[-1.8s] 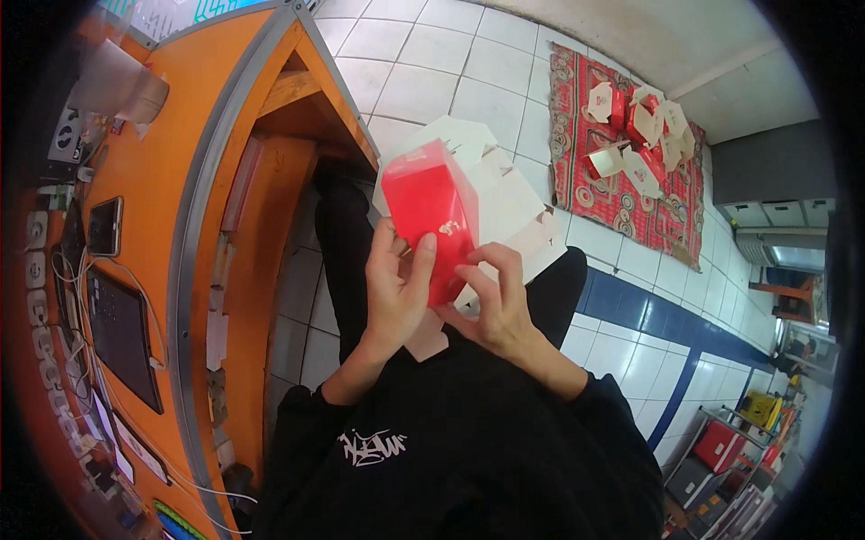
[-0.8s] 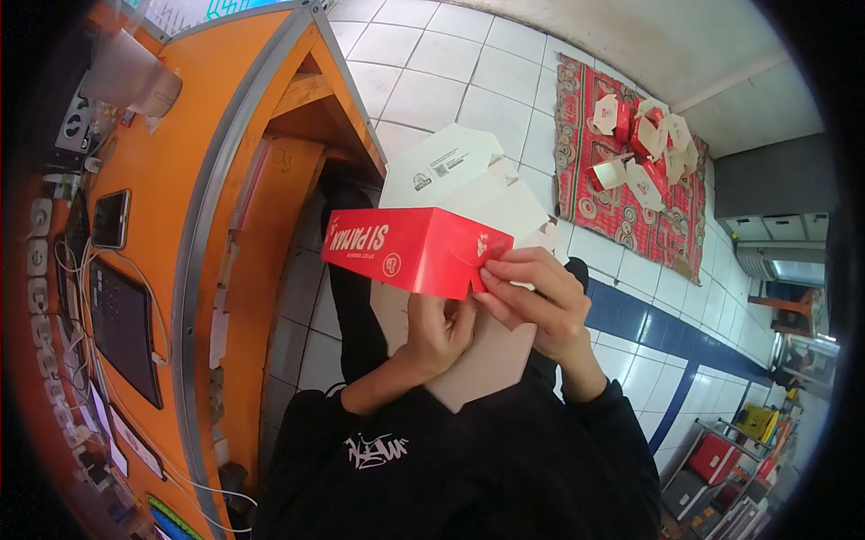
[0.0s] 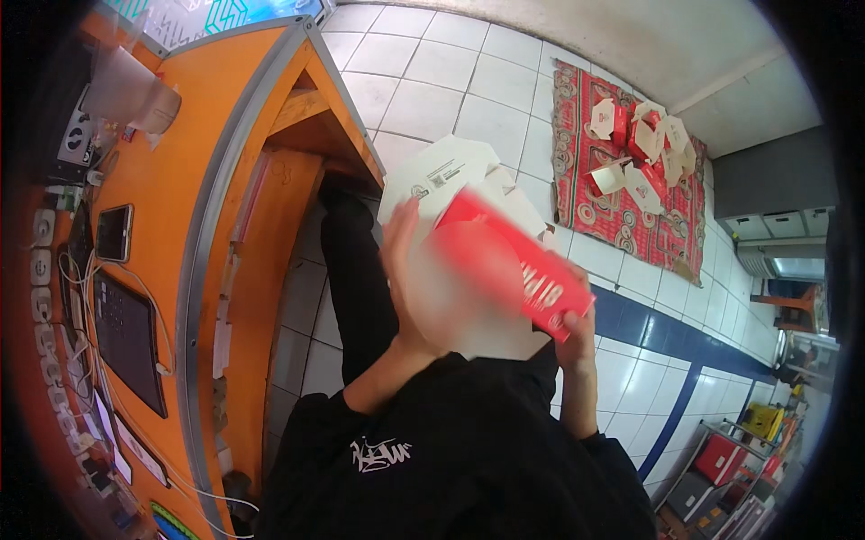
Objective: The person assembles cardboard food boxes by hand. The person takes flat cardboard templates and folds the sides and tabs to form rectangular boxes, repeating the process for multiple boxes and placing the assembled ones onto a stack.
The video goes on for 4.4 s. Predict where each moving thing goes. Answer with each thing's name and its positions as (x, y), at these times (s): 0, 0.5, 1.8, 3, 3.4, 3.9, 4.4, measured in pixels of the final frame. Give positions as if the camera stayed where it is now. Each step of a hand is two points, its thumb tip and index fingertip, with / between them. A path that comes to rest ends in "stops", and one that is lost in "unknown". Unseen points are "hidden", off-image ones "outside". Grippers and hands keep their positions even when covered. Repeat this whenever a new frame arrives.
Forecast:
red and white cardboard food box: (500, 277) (637, 151) (625, 91) stops
red and white cardboard food box: (453, 175) (453, 175) (445, 242) (419, 247) (430, 270) (471, 343) (464, 314)
left hand: (470, 269)/(421, 228) (457, 239)/(430, 198) (416, 240)/(414, 225) (393, 253)/(414, 235) (443, 287)/(435, 258) (474, 385)/(479, 371) (440, 321)/(437, 299)
right hand: (574, 307)/(564, 256) (688, 204)/(667, 186) (451, 337)/(448, 292) (456, 321)/(438, 295) (453, 327)/(481, 262) (479, 334)/(476, 316) (452, 383)/(451, 337)

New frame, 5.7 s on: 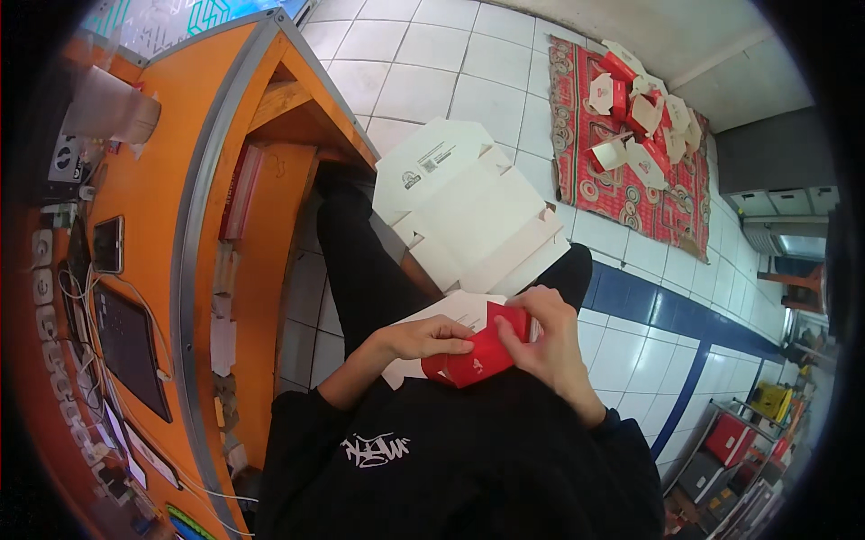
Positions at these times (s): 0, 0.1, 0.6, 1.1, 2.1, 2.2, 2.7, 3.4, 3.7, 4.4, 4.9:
red and white cardboard food box: (470, 346) (473, 347) (463, 278) (394, 243) (402, 255) (400, 255) (466, 280) (640, 113) stops
red and white cardboard food box: (468, 209) (468, 209) (468, 209) (468, 209) (468, 209) (468, 209) (468, 209) (456, 209) (442, 202) (368, 225) (389, 264)
left hand: (472, 352)/(482, 360) (473, 352)/(481, 362) (437, 283)/(445, 267) (373, 249)/(368, 219) (469, 308)/(468, 291) (481, 310)/(479, 290) (429, 251)/(408, 218) (408, 249)/(396, 218) (454, 247)/(448, 228) (372, 245)/(388, 224) (379, 256)/(393, 236)
right hand: (503, 331)/(511, 321) (497, 334)/(500, 321) (476, 312)/(488, 275) (445, 316)/(458, 293) (467, 314)/(478, 257) (470, 328)/(486, 255) (520, 301)/(513, 264) (498, 213)/(533, 186) (498, 234)/(493, 220) (443, 329)/(428, 289) (439, 326)/(426, 291)

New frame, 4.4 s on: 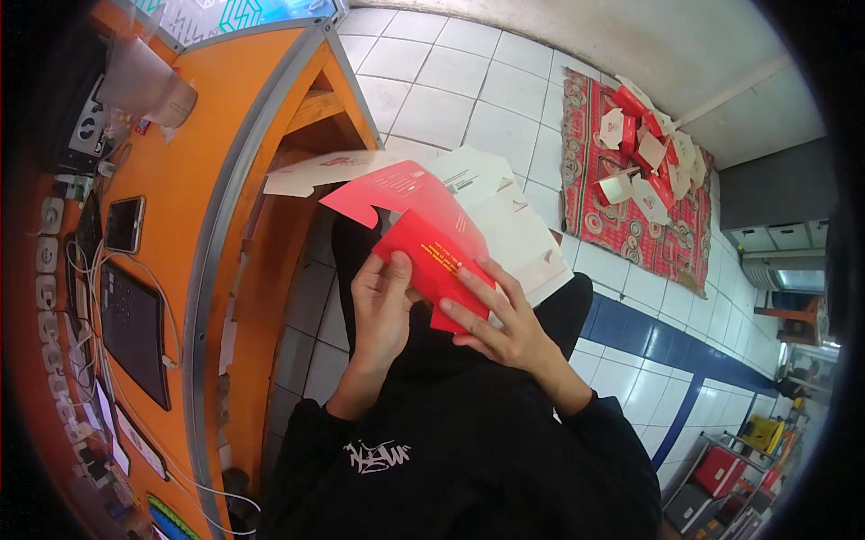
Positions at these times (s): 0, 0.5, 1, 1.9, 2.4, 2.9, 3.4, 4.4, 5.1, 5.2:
red and white cardboard food box: (412, 232) (427, 270) (434, 283) (464, 322) (506, 267) (472, 324) (476, 352) (428, 252) (442, 237) (432, 254)
left hand: (398, 255)/(412, 238) (401, 267)/(414, 250) (448, 304)/(441, 273) (449, 333)/(457, 308) (448, 373)/(464, 284) (469, 352)/(473, 339) (471, 370)/(476, 369) (444, 290)/(429, 253) (479, 324)/(468, 288) (478, 312)/(471, 284)
right hand: (454, 341)/(445, 302) (451, 339)/(443, 304) (463, 338)/(475, 270) (459, 386)/(456, 332) (631, 241)/(607, 218) (511, 316)/(515, 310) (483, 349)/(480, 335) (474, 312)/(472, 293) (473, 301)/(491, 235) (469, 311)/(483, 253)

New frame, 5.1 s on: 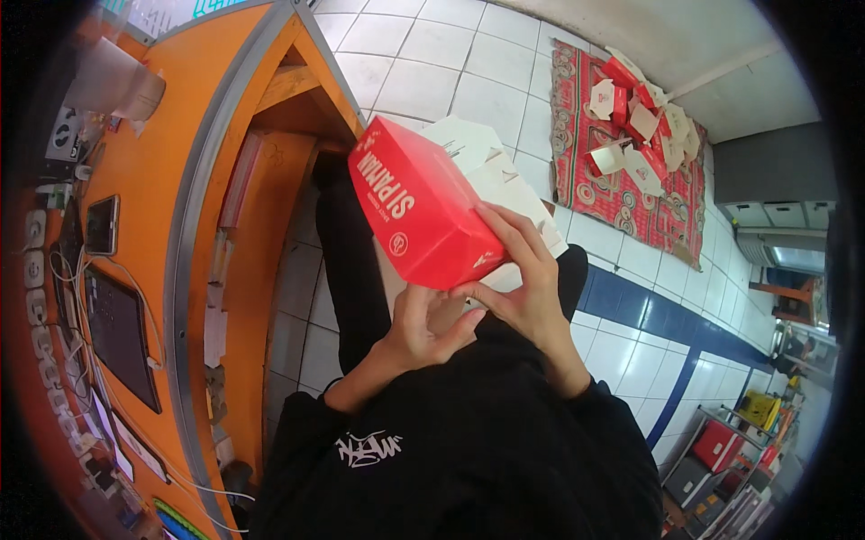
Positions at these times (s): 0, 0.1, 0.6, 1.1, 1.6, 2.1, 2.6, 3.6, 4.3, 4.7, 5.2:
red and white cardboard food box: (426, 209) (415, 228) (471, 254) (635, 85) (597, 61) stops
red and white cardboard food box: (493, 175) (493, 175) (493, 175) (493, 175) (472, 205) (401, 228) (417, 218) (451, 302) (450, 311) (490, 256) (455, 306)
left hand: (472, 302)/(458, 263) (470, 289)/(462, 259) (411, 246)/(378, 203) (411, 230)/(385, 195) (421, 242)/(409, 213) (392, 216)/(396, 202) (385, 234)/(397, 210) (453, 335)/(455, 305) (457, 360)/(465, 338) (398, 311)/(435, 242) (456, 338)/(458, 323)
right hand: (464, 277)/(481, 206) (460, 289)/(473, 226) (538, 285)/(528, 239) (654, 167)/(638, 159) (532, 212)/(550, 198) (464, 323)/(466, 278) (440, 349)/(416, 310) (478, 291)/(465, 252) (457, 369)/(452, 335) (529, 282)/(554, 229) (485, 301)/(483, 289)

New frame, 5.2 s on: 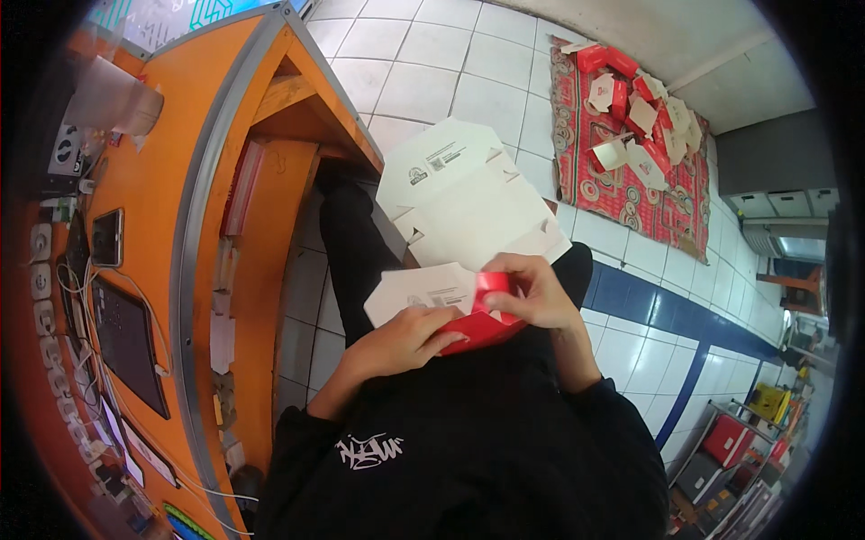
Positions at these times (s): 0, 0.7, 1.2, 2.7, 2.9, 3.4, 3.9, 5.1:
red and white cardboard food box: (453, 308) (467, 337) (383, 239) (438, 274) (527, 230) (683, 134) stops
red and white cardboard food box: (468, 202) (468, 202) (468, 202) (468, 202) (468, 202) (452, 212) (424, 191) (422, 262)
left hand: (458, 339)/(460, 324) (464, 347)/(473, 342) (388, 239)/(386, 214) (396, 243)/(356, 198) (440, 245)/(408, 197) (406, 250)/(393, 217) (445, 249)/(443, 234) (403, 262)/(415, 245)
right hand: (485, 302)/(484, 290) (477, 335)/(462, 316) (443, 306)/(473, 290) (496, 300)/(496, 253) (618, 221)/(588, 213) (498, 216)/(537, 189) (460, 270)/(458, 258) (467, 330)/(452, 300)

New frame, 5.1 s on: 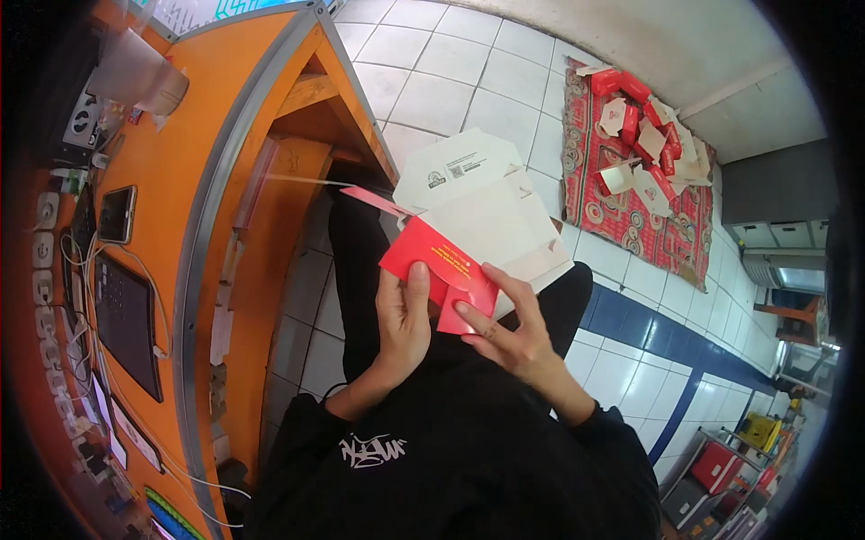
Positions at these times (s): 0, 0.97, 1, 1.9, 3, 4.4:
red and white cardboard food box: (432, 267) (459, 349) (459, 346) (458, 299) (437, 260) (397, 242)
left hand: (413, 267)/(424, 251) (467, 400)/(471, 378) (467, 400)/(472, 378) (469, 339)/(472, 321) (433, 267)/(436, 248) (473, 302)/(468, 281)
right hand: (469, 338)/(457, 307) (480, 371)/(475, 353) (481, 371)/(476, 353) (501, 285)/(504, 247) (435, 331)/(448, 302) (461, 318)/(474, 249)

